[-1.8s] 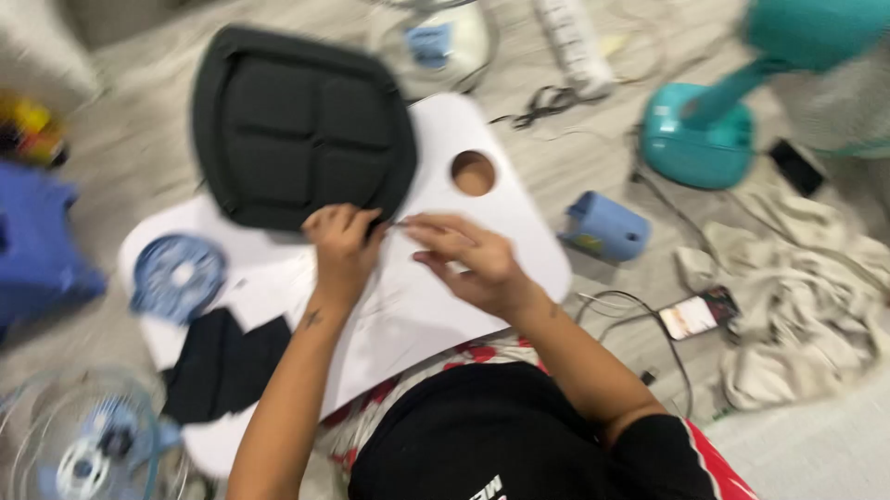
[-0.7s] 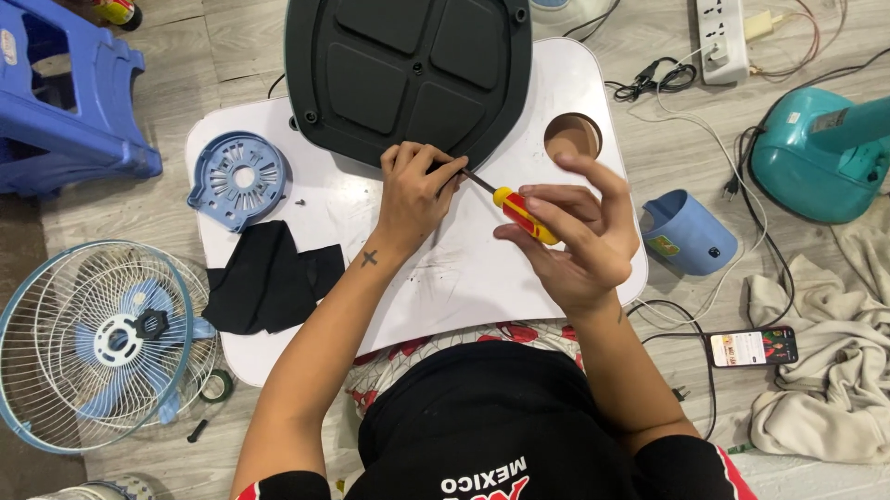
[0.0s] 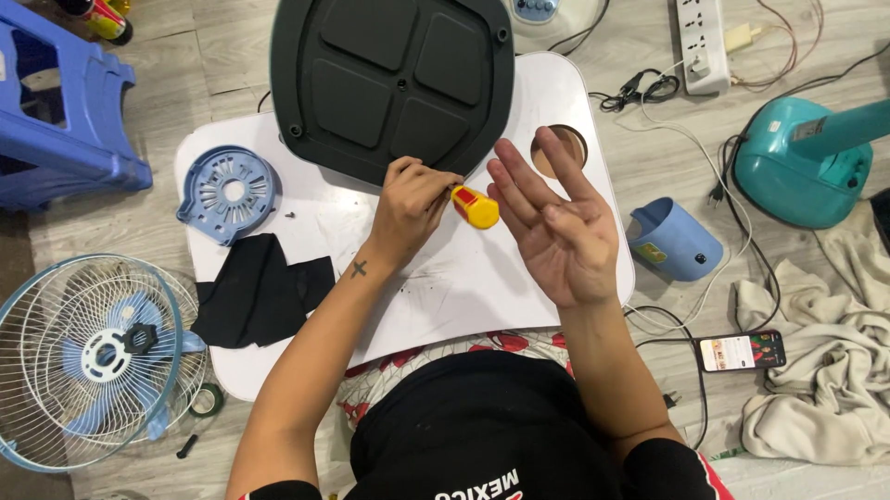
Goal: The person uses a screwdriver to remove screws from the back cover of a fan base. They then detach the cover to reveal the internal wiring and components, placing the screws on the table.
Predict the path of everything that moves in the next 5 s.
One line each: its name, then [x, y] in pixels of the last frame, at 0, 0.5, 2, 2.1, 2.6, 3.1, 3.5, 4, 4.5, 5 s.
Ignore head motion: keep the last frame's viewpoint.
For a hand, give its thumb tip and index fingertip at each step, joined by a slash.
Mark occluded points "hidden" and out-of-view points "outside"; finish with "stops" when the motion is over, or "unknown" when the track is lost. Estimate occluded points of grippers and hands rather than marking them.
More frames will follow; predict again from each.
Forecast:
red and yellow screwdriver: [469, 203] [467, 210] [501, 212] [496, 220] [499, 213] [487, 215] [482, 217] [486, 216] [483, 222] [485, 211]
left hand: [454, 185]/[461, 182] [457, 184]/[463, 183] [443, 184]/[455, 158] [441, 183]/[454, 154] [447, 186]/[450, 168] [446, 185]/[436, 177] [454, 195]/[468, 180] [454, 191]/[461, 184] [457, 203]/[461, 167] [446, 188]/[459, 182]
right hand: [544, 215]/[543, 136] [545, 201]/[540, 170] [507, 233]/[527, 206] [484, 254]/[517, 217] [511, 229]/[532, 199] [499, 235]/[525, 209] [493, 239]/[507, 214] [440, 203]/[451, 195] [443, 207]/[450, 202] [441, 199]/[447, 195]

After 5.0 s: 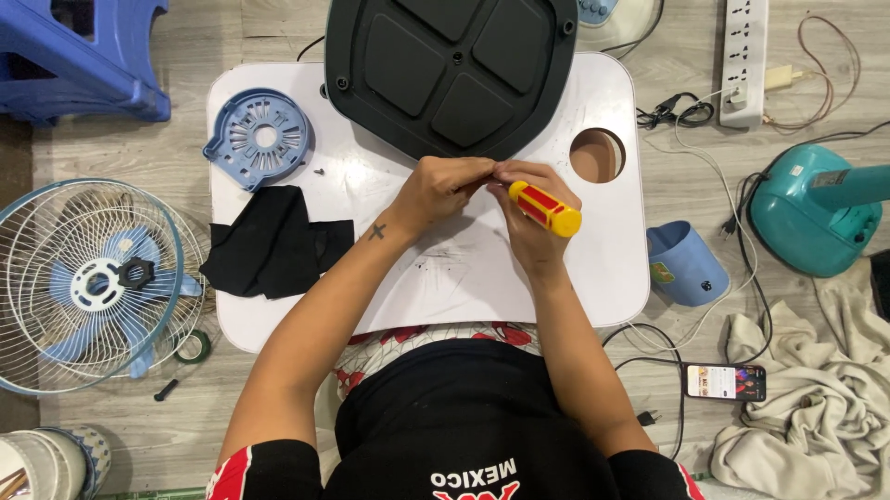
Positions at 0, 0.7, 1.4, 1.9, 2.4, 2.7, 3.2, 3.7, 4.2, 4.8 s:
red and yellow screwdriver: [531, 199] [527, 208] [562, 208] [531, 214] [538, 194] [534, 199] [540, 187] [608, 196] [624, 172] [589, 181]
black rubber foot with screw: hidden hidden hidden hidden hidden [477, 169] [476, 165] [476, 163] [461, 125] [271, 98]
left hand: [488, 170]/[503, 166] [490, 179]/[506, 137] [497, 177]/[504, 137] [481, 174]/[487, 153] [484, 169]/[485, 155] [480, 169]/[478, 156] [493, 173]/[483, 150] [488, 167]/[479, 155] [467, 137]/[465, 113] [285, 104]/[282, 96]
right hand: [488, 179]/[496, 176] [489, 179]/[491, 175] [488, 184]/[524, 174] [484, 183]/[491, 184] [501, 178]/[496, 161] [502, 177]/[493, 179] [499, 178]/[503, 166] [548, 183]/[556, 159] [559, 191]/[566, 167] [539, 207]/[539, 191]

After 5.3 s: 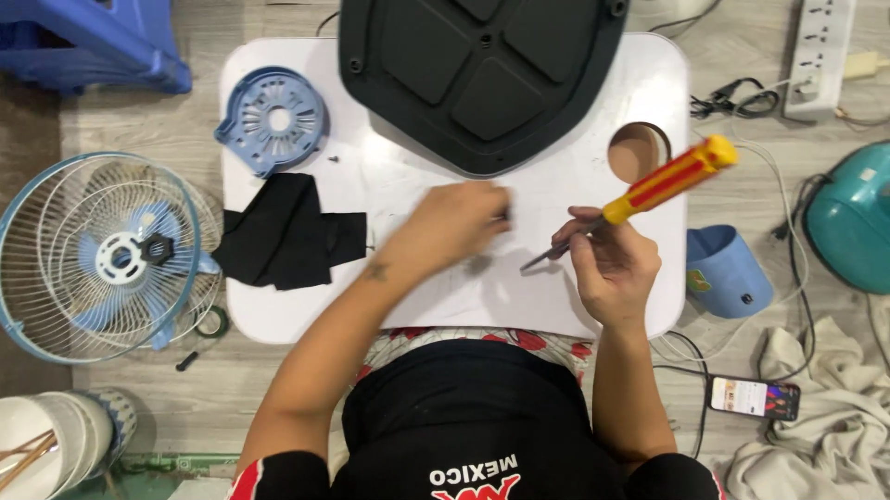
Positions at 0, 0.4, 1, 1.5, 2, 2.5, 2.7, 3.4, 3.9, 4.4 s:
red and yellow screwdriver: [633, 201] [672, 220] [733, 215] [669, 144] outside outside outside [746, 9] outside [770, 5]
dark fan base with back cover: [484, 44] [484, 44] [484, 44] [484, 44] [479, 38] [477, 36] [477, 37] [480, 34] [478, 23] [471, 37]
black rubber foot with screw: [503, 212] [550, 176] [637, 108] stops
left hand: [504, 229]/[500, 216] [638, 124]/[644, 124] [644, 229]/[636, 215] [527, 185]/[541, 189] [496, 145]/[511, 117] [506, 168]/[535, 120] [506, 170]/[537, 121] [507, 168]/[538, 123] [560, 120]/[567, 80] [629, 32]/outside
right hand: [574, 235]/[573, 214] [617, 254]/[618, 236] [648, 229]/[665, 214] [673, 134]/[806, 63] outside [719, 2]/outside outside outside outside [750, 60]/outside

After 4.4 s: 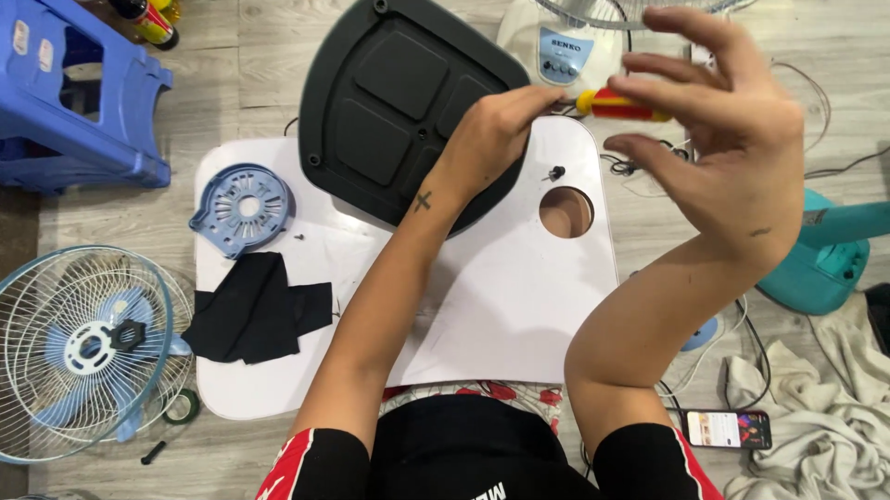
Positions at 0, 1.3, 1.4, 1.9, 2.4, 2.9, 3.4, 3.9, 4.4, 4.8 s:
red and yellow screwdriver: [606, 103] [619, 81] [618, 85] [609, 84] [611, 84] [614, 73] [622, 68] [611, 77] [607, 68] [661, 52]
left hand: [538, 116]/[564, 91] [545, 105]/[570, 74] [539, 103]/[565, 84] [547, 102]/[551, 87] [556, 103]/[559, 60] [549, 98]/[554, 82] [546, 94]/[568, 80] [542, 102]/[562, 67] [524, 106]/[549, 55] [530, 104]/[533, 79]
right hand: [606, 137]/[620, 78] [638, 78]/[651, 40] [645, 84]/[651, 36] [604, 86]/[628, 43] [618, 85]/[639, 31] [617, 77]/[646, 26] [656, 79]/[643, 6] [627, 84]/[631, 23] [608, 63]/outside [717, 33]/outside

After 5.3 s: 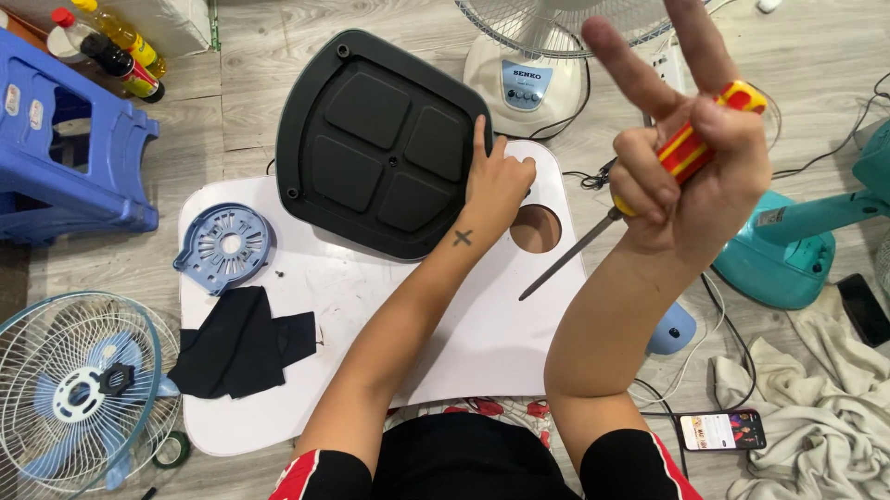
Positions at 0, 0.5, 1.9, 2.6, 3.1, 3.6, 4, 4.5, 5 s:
red and yellow screwdriver: [651, 181] [633, 178] [274, 198] [226, 228] [209, 239] [211, 239] [212, 214] [196, 229] [206, 205]
dark fan base with back cover: [387, 150] [387, 150] [393, 129] [397, 141] stops
black rubber foot with screw: [497, 157] [506, 180] stops
left hand: [504, 182]/[515, 184] [507, 170]/[516, 156] [294, 193]/[289, 169] [302, 194]/[304, 178] [309, 199]/[285, 167] [353, 162]/[336, 130] [320, 199]/[306, 174] [322, 189]/[310, 168] [310, 193]/[302, 177]
right hand: [697, 109]/outside [638, 110]/outside [241, 165]/[223, 169] [195, 244]/[190, 210] [199, 230]/[151, 213] [207, 243]/[176, 221] [206, 229]/[159, 197] [209, 236]/[155, 222] [197, 226]/[164, 219]

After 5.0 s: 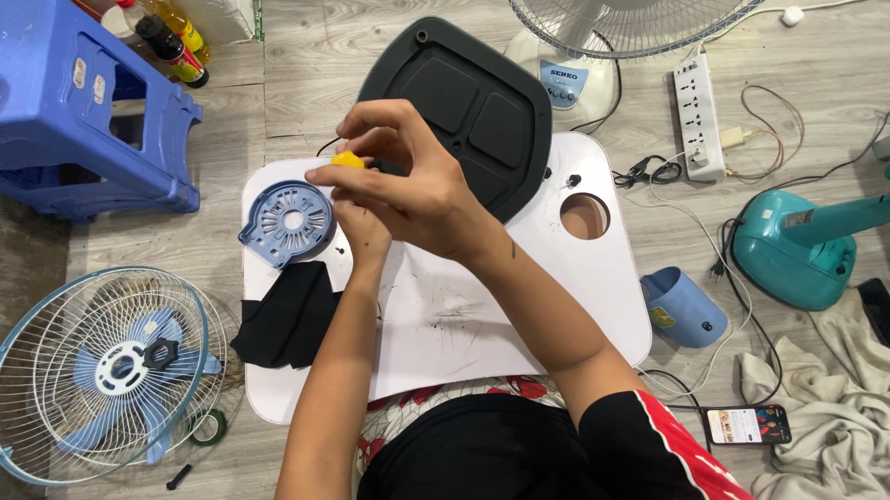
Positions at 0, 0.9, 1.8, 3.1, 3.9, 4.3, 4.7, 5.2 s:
red and yellow screwdriver: [348, 162] [356, 156] [357, 180] [371, 152] [503, 155] [523, 222] [534, 226] [538, 215]
right hand: [336, 182]/[313, 173] [369, 160]/[334, 121] [335, 195]/[327, 158] [380, 154]/[334, 127] [514, 95]/[471, 53] [491, 191]/[469, 176] [495, 194]/[478, 187] [516, 163]/[501, 143]

